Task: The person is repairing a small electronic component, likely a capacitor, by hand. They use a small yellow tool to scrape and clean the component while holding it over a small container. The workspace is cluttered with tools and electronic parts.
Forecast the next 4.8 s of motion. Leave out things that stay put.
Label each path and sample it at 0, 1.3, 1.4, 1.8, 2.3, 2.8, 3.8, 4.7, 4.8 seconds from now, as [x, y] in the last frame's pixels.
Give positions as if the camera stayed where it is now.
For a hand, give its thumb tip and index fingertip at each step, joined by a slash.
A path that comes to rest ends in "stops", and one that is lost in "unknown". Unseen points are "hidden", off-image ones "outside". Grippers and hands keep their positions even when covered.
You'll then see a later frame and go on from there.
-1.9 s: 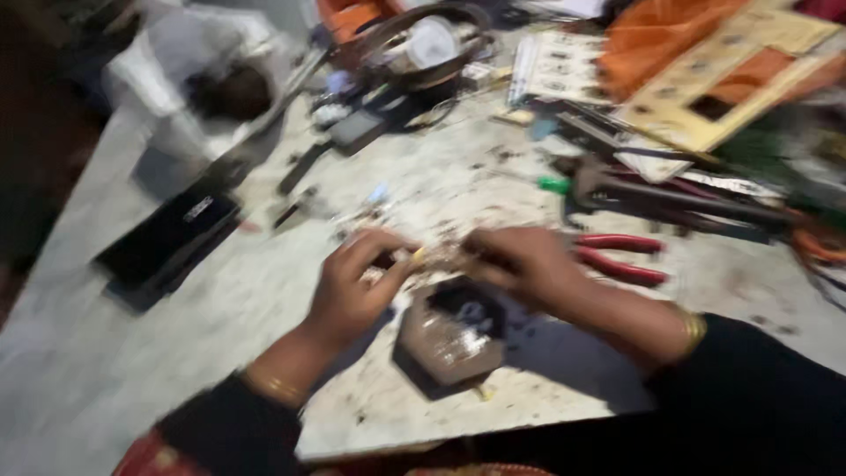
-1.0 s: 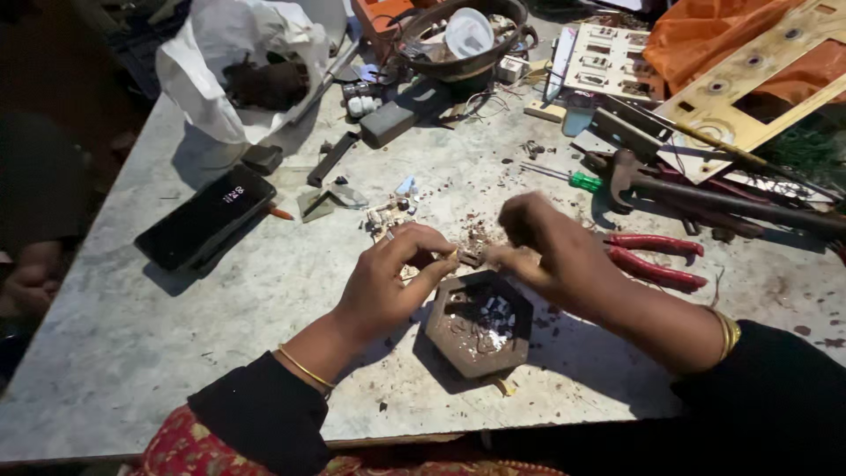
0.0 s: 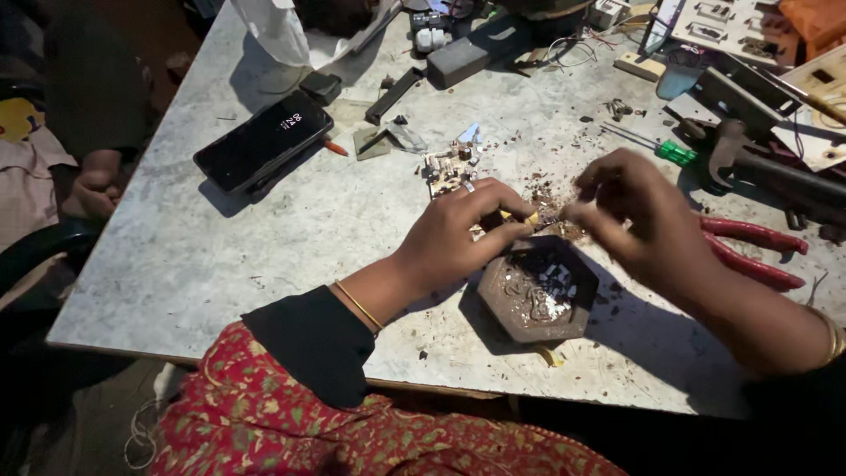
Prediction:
small yellow electronic component: [531, 219] [536, 220] [536, 217] [522, 204] [536, 222] [521, 211] [523, 204] [528, 212] [531, 213]
left hand: [523, 230]/[525, 211] [529, 231]/[531, 211] [527, 228]/[530, 209] [519, 219]/[518, 205] [526, 234]/[535, 215] [516, 219]/[534, 199] [519, 214]/[529, 192] [525, 225]/[530, 208] [528, 229]/[530, 210]
right hand: [570, 218]/[589, 193] [588, 198]/[603, 180] [572, 211]/[592, 178] [562, 234]/[588, 228] [629, 177]/[623, 201] [587, 215]/[588, 209] [557, 243]/[559, 198] [559, 251]/[555, 218] [569, 243]/[569, 222]

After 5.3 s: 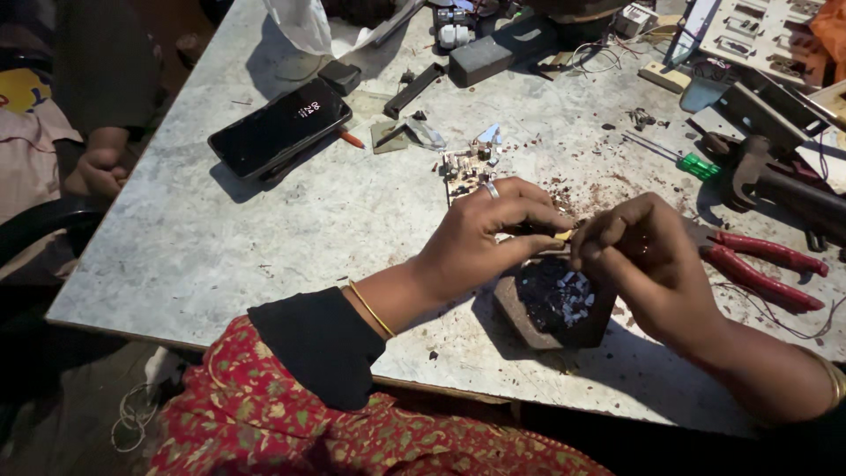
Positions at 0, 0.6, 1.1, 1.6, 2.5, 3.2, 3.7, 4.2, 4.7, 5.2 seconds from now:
small yellow electronic component: [563, 237] [557, 219] [559, 237] [557, 234] [532, 215] [544, 232] [546, 235] [547, 234] [543, 226] [536, 225]
left hand: [550, 244]/[565, 223] [549, 227]/[559, 214] [554, 249]/[561, 226] [553, 246]/[560, 226] [531, 220]/[536, 208] [540, 242]/[550, 225] [543, 246]/[550, 232] [545, 246]/[552, 231] [543, 239]/[552, 224] [534, 234]/[542, 218]
right hand: [601, 254]/[612, 237] [592, 220]/[616, 197] [584, 234]/[597, 219] [574, 249]/[606, 244] [643, 202]/[652, 171] [599, 236]/[576, 208] [619, 219]/[604, 228] [621, 233]/[611, 228] [583, 246]/[595, 222] [596, 229]/[576, 196]

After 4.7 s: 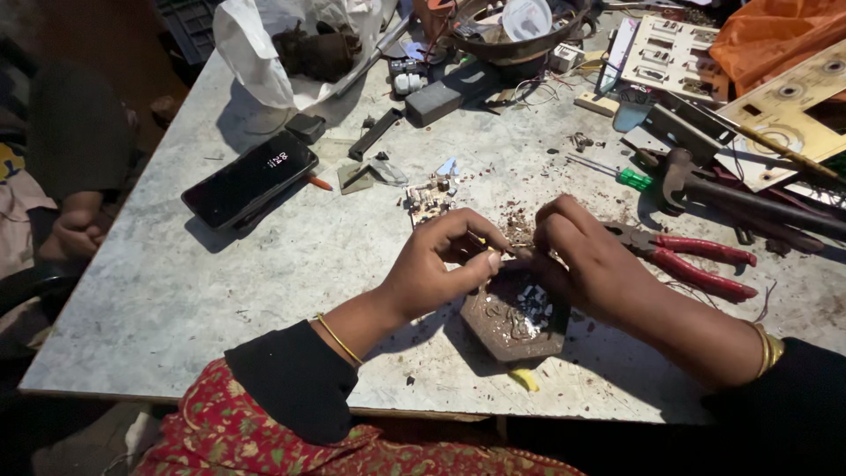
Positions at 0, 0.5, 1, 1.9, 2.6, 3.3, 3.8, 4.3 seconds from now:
small yellow electronic component: [490, 250] [483, 250] [485, 248] [503, 268] [517, 276] [508, 271] [499, 262] [491, 250]
left hand: [491, 262]/[498, 247] [482, 258]/[488, 242] [489, 261]/[495, 248] [498, 278]/[506, 267] [502, 281]/[513, 270] [501, 282]/[509, 270] [496, 273]/[505, 257] [488, 260]/[496, 246]
right hand: [530, 264]/[537, 241] [542, 247]/[519, 219] [537, 251]/[518, 222] [546, 270]/[545, 265] [533, 269]/[551, 265] [539, 275]/[549, 265] [551, 269]/[541, 248] [541, 263]/[509, 224]

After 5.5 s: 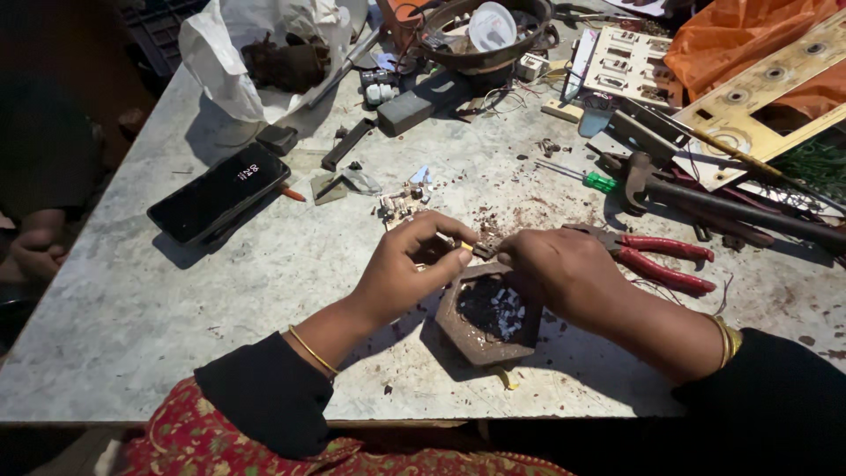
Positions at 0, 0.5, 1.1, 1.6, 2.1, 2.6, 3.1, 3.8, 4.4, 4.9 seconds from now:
small yellow electronic component: [467, 247] [465, 247] [478, 257] [484, 261] [483, 256] [479, 251] [469, 239] [481, 260] [480, 256] [488, 263]
left hand: [465, 258]/[472, 243] [465, 258]/[471, 242] [471, 268]/[479, 250] [475, 268]/[485, 251] [473, 265]/[487, 247] [470, 261]/[484, 241] [460, 250]/[474, 226] [477, 274]/[484, 251] [473, 268]/[482, 240] [479, 276]/[487, 251]
right hand: [511, 273]/[511, 251] [505, 274]/[499, 249] [498, 277]/[528, 270] [506, 265]/[509, 252] [506, 264]/[504, 271] [511, 265]/[496, 267] [497, 272]/[489, 238] [506, 274]/[502, 254] [507, 277]/[508, 260] [496, 279]/[499, 257]

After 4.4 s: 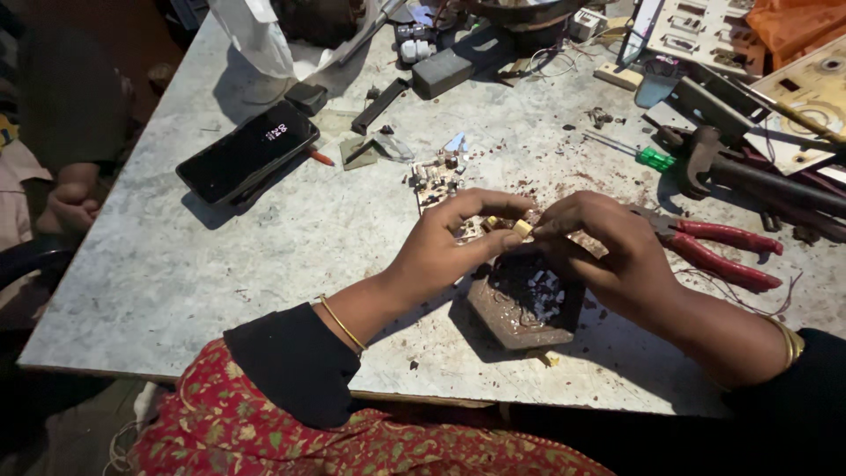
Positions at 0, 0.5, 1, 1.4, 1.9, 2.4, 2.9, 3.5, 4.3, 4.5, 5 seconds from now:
left hand: [515, 241]/[527, 212] [521, 250]/[532, 224] [522, 253]/[529, 223] [518, 248]/[528, 225] [518, 253]/[529, 232] [518, 251]/[528, 221] [516, 245]/[514, 235] [510, 243]/[511, 232] [515, 252]/[520, 238] [513, 251]/[517, 237] [515, 245]/[517, 227]
right hand: [549, 253]/[552, 235] [539, 255]/[543, 231] [538, 256]/[537, 230] [543, 246]/[539, 226] [533, 255]/[530, 229] [535, 260]/[534, 230] [539, 265]/[548, 238] [545, 264]/[554, 237] [541, 262]/[545, 236] [544, 259]/[544, 233] [552, 249]/[553, 227]

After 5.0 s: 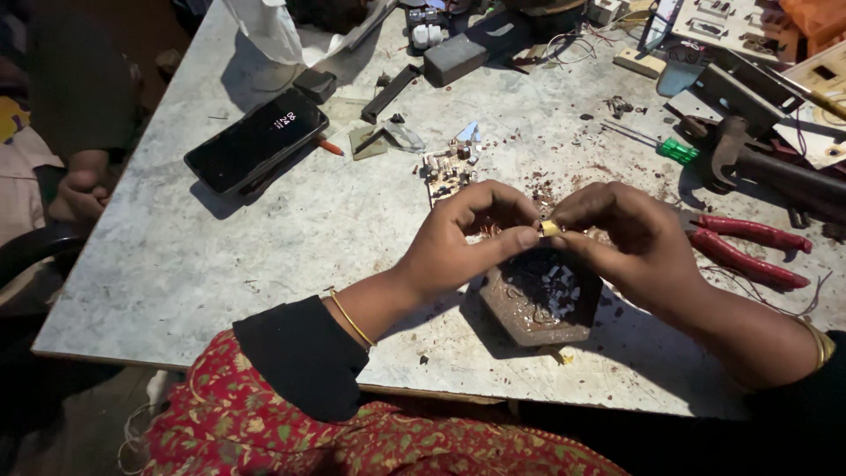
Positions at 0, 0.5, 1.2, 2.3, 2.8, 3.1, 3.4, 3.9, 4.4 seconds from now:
left hand: [529, 240]/[531, 221] [526, 235]/[535, 230] [532, 244]/[539, 222] [535, 237]/[550, 219] [532, 241]/[552, 219] [532, 242]/[550, 220] [532, 243]/[549, 220] [533, 241]/[553, 212] [528, 236]/[549, 211]
right hand: [567, 244]/[568, 222] [565, 249]/[577, 238] [565, 244]/[567, 208] [560, 243]/[566, 230] [559, 247]/[569, 224] [557, 250]/[568, 231] [553, 257]/[566, 235] [555, 261]/[557, 241] [555, 257]/[566, 240]

